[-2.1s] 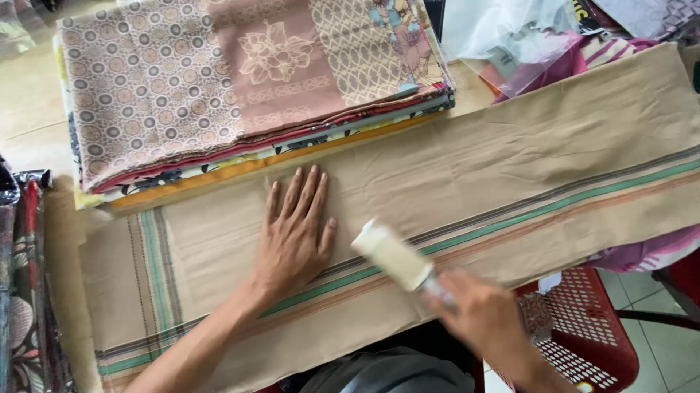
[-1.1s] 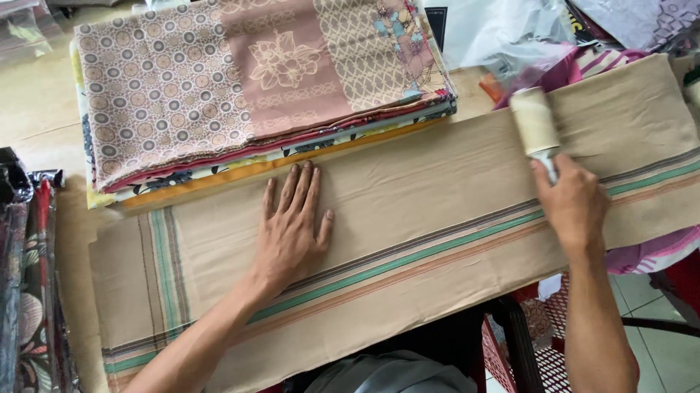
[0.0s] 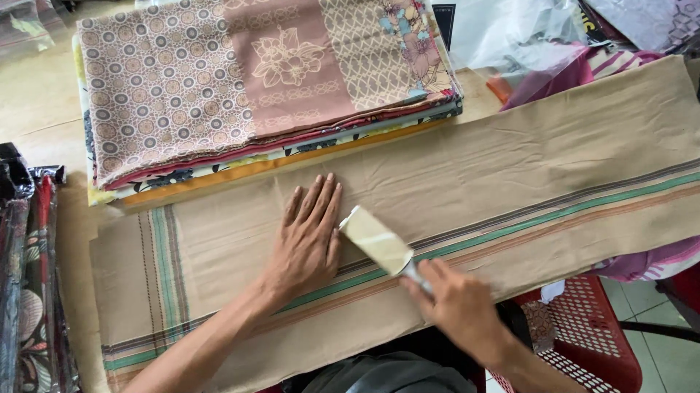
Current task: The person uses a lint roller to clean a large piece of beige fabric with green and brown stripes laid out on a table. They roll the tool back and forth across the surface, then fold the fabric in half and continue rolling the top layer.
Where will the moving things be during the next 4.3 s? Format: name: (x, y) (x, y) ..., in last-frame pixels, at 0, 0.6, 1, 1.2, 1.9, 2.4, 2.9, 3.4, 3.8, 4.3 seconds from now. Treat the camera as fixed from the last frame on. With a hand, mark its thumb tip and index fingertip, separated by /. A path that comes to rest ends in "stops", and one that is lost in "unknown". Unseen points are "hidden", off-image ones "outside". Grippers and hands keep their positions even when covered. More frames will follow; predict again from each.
lint roller with white handle: (384, 247) (401, 244) (563, 169) (493, 197) (487, 221) (575, 195) (461, 264) (460, 275) (597, 224) (469, 280)
left hand: (339, 232)/(340, 186) (352, 237)/(340, 185) (351, 236)/(341, 185) (347, 233)/(340, 185) (359, 251)/(360, 200) (378, 280)/(381, 224) (380, 293)/(384, 229) (383, 305)/(385, 233) (380, 307)/(388, 238) (389, 334)/(387, 240)
right hand: (406, 283)/(421, 277) (432, 279)/(446, 270) (557, 201)/(570, 219) (502, 239)/(517, 243) (498, 269)/(517, 279) (569, 231)/(583, 246) (481, 310)/(498, 307) (478, 322)/(493, 319) (590, 262)/(607, 284) (492, 326)/(501, 316)

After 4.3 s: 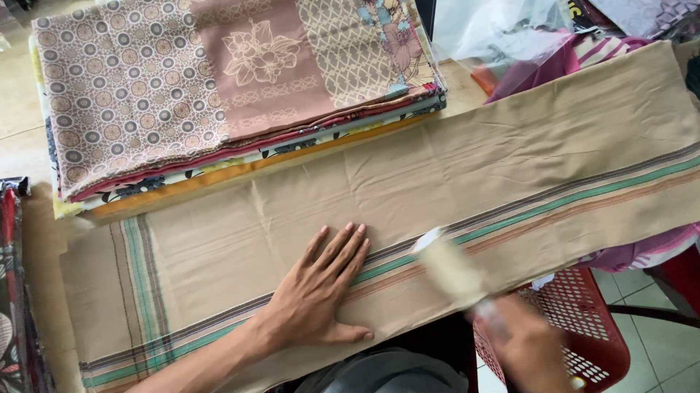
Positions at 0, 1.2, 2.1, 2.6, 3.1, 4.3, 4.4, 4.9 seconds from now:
lint roller with white handle: (457, 276) (441, 280) (488, 203) (437, 215) (464, 168) (394, 196) (395, 196) (397, 212)
left hand: (374, 338)/(370, 243) (377, 314)/(359, 227) (357, 274)/(344, 213) (345, 258)/(333, 201) (340, 251)/(328, 193) (331, 236)/(310, 183) (325, 233)/(305, 180) (323, 230)/(302, 177)
right hand: (480, 322)/(489, 311) (463, 324)/(473, 314) (500, 244)/(524, 245) (457, 251)/(473, 238) (470, 208)/(496, 202) (413, 237)/(429, 228) (413, 234)/(428, 225) (418, 263)/(437, 248)

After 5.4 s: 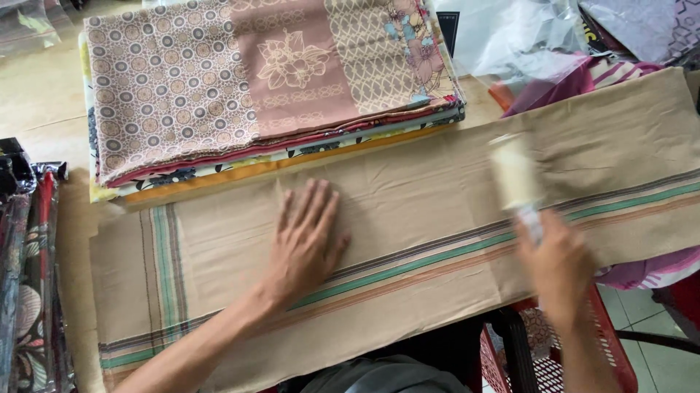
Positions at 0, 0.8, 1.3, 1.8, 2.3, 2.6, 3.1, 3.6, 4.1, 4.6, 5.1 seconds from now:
lint roller with white handle: (517, 182) (419, 291) (497, 245) (614, 226) (555, 257) (502, 277) (430, 316) (486, 285) (640, 237) (459, 304) (632, 226)
left hand: (351, 235)/(337, 191) (365, 261)/(366, 213) (369, 264)/(367, 213) (385, 299)/(387, 238) (385, 312)/(398, 253) (390, 338)/(399, 252) stops
right hand: (518, 224)/(540, 231) (441, 327)/(460, 327) (503, 295)/(528, 291) (603, 259)/(622, 280) (557, 304)/(575, 308) (510, 323)/(533, 319) (455, 356)/(446, 342) (494, 333)/(507, 334) (639, 273)/(659, 285) (482, 347)/(490, 334) (626, 262)/(642, 272)

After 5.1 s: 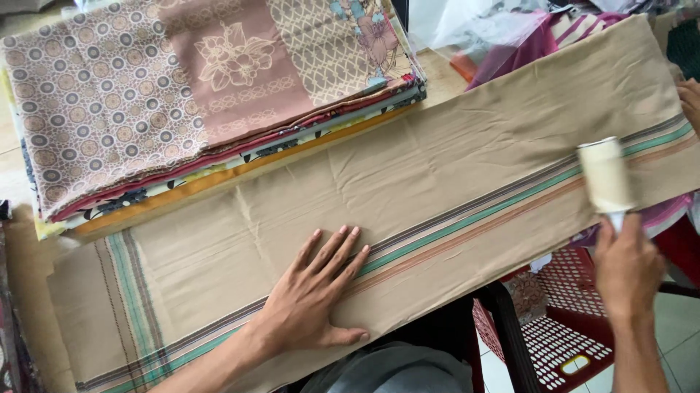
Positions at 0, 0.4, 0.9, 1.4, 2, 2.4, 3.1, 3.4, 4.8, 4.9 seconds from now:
lint roller with white handle: (607, 184) (477, 268) (542, 226) (451, 235) (478, 161) (525, 104) (488, 137) (496, 126) (312, 238) (345, 219)
left hand: (370, 337)/(369, 248) (370, 336)/(370, 247) (370, 337)/(371, 248) (352, 275)/(346, 213) (333, 248)/(323, 194) (327, 240)/(314, 190) (322, 240)/(308, 188) (324, 242)/(309, 188) (357, 282)/(337, 300) (385, 271)/(365, 284)
right hand: (604, 221)/(621, 229) (497, 317)/(501, 305) (550, 268)/(569, 272) (475, 275)/(485, 265) (491, 202)/(505, 193) (526, 139)/(542, 145) (488, 182)/(512, 179) (496, 160)/(516, 170) (445, 62)/(453, 74) (446, 61)/(453, 73)

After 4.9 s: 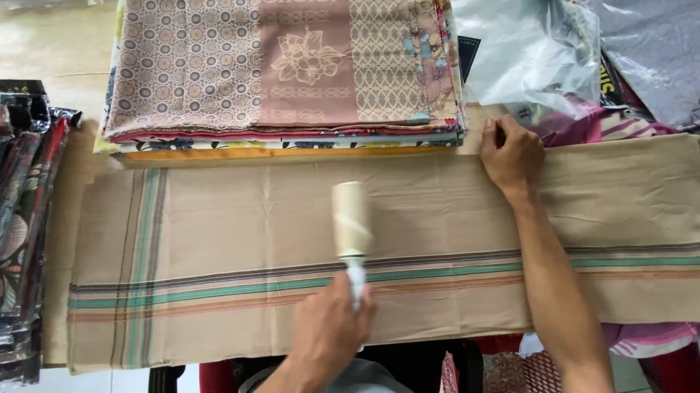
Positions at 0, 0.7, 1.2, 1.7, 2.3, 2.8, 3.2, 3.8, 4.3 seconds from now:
lint roller with white handle: (352, 230) (269, 201) (285, 201) (339, 196) (366, 234) (245, 223) (129, 229) (111, 236) (125, 219)
left hand: (371, 290)/(349, 296) (290, 251)/(273, 258) (301, 249)/(285, 252) (351, 247)/(338, 249) (355, 285)/(340, 285) (256, 281)/(239, 270) (147, 270)/(134, 284) (129, 278)/(118, 292) (141, 258)/(127, 274)

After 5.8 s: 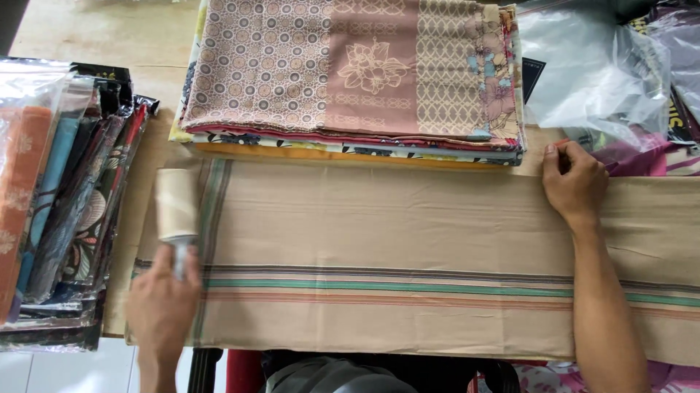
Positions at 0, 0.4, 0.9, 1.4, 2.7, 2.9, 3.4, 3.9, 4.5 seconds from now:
lint roller with white handle: (177, 214) (285, 243) (311, 272) (296, 302) (191, 295) (356, 311) (309, 280) (247, 263) (286, 235)
left hand: (189, 251)/(181, 265) (286, 291)/(273, 291) (306, 326)/(297, 312) (287, 358)/(273, 332) (219, 363)/(213, 348) (346, 360)/(333, 345) (311, 338)/(301, 324) (256, 332)/(250, 310) (286, 296)/(285, 275)

